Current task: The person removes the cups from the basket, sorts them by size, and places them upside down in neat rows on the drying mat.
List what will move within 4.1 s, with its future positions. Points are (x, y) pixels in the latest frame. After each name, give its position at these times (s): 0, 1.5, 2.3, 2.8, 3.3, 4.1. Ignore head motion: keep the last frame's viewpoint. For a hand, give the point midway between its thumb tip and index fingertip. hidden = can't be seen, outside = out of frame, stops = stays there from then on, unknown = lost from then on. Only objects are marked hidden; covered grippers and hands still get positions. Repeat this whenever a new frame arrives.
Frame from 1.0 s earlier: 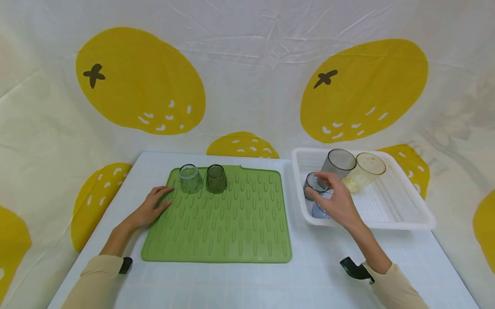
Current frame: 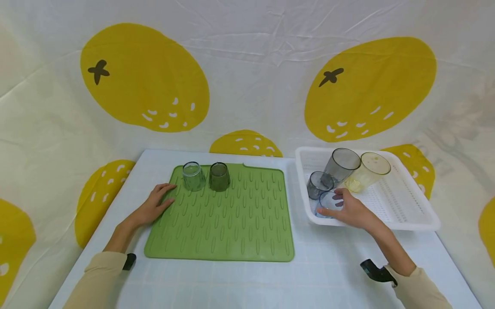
small blue glass: (329, 205) (336, 198) (325, 183) (311, 175) (295, 173) (265, 173)
left hand: (171, 194) (171, 194) (173, 189) (178, 181) (188, 177) (215, 169)
right hand: (328, 204) (330, 197) (320, 182) (304, 175) (288, 172) (257, 172)

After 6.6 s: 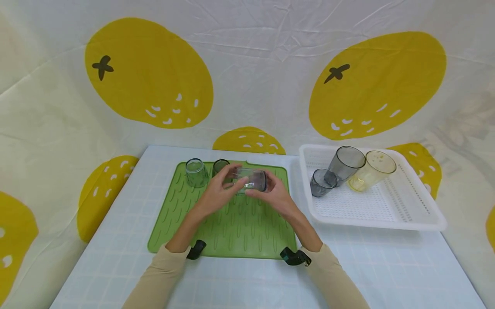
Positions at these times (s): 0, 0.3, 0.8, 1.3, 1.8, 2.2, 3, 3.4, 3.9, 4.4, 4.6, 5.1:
small blue glass: (249, 180) (250, 178) (252, 174) (253, 169) (253, 166) (252, 165) (248, 168) (247, 170) (245, 172) stops
left hand: (244, 173) (242, 175) (237, 179) (221, 182) (205, 186) (192, 187) (175, 188) stops
right hand: (249, 181) (252, 177) (248, 171) (248, 166) (247, 163) (247, 161) (244, 165) (243, 167) (240, 170) (245, 171) (250, 169) (262, 166)

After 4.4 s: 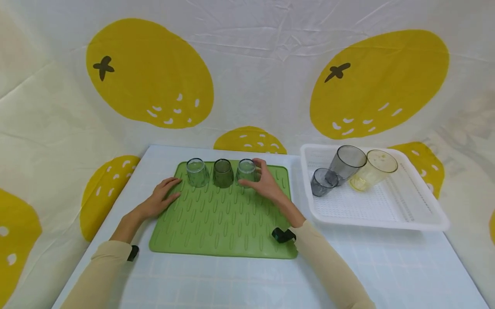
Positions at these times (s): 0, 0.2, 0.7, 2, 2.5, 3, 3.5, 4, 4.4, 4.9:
right hand: (246, 171) (250, 169) (262, 166) (320, 174) (320, 180) (322, 184) (321, 193) (320, 193) (320, 189) (322, 181)

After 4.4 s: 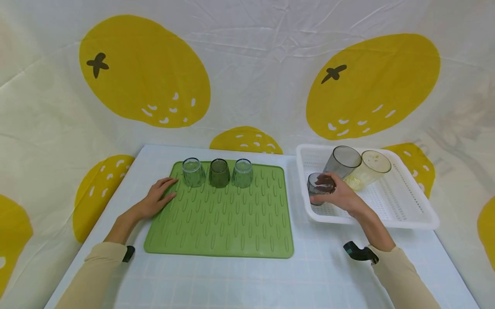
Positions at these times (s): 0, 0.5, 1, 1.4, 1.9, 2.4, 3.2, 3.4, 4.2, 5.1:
small gray glass: (320, 189) (322, 183) (326, 177) (319, 172) (303, 172) (286, 174) (264, 181) (259, 183) (249, 187) (250, 186)
left hand: (173, 188) (172, 188) (173, 188) (174, 185) (182, 181) (201, 178) (233, 177) (240, 177) (256, 184) (246, 179)
right hand: (316, 189) (317, 181) (319, 175) (313, 171) (297, 171) (279, 175) (257, 183) (252, 185) (247, 189) (249, 190)

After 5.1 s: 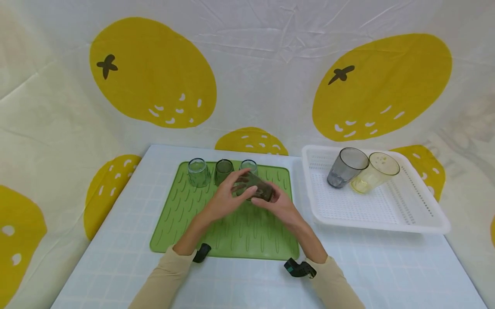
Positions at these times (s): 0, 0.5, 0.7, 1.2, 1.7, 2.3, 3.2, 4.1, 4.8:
small gray glass: (255, 187) (259, 187) (259, 185) (260, 186) (268, 182) (274, 176) stops
left hand: (252, 180) (248, 186) (248, 189) (246, 193) (226, 190) (203, 189) (179, 186) stops
right hand: (254, 191) (260, 183) (258, 181) (255, 182) (262, 178) (269, 171) (271, 169) (269, 170) (273, 162)

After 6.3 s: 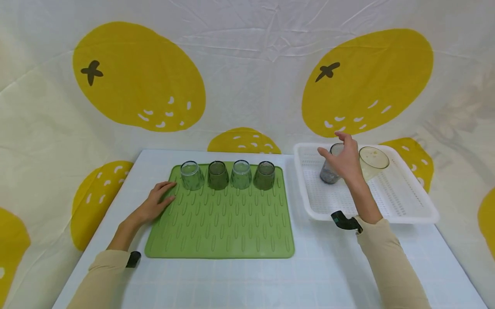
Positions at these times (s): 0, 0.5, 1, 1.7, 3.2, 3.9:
right hand: (330, 141) (342, 145) (337, 154) (333, 161) (326, 152) (326, 153)

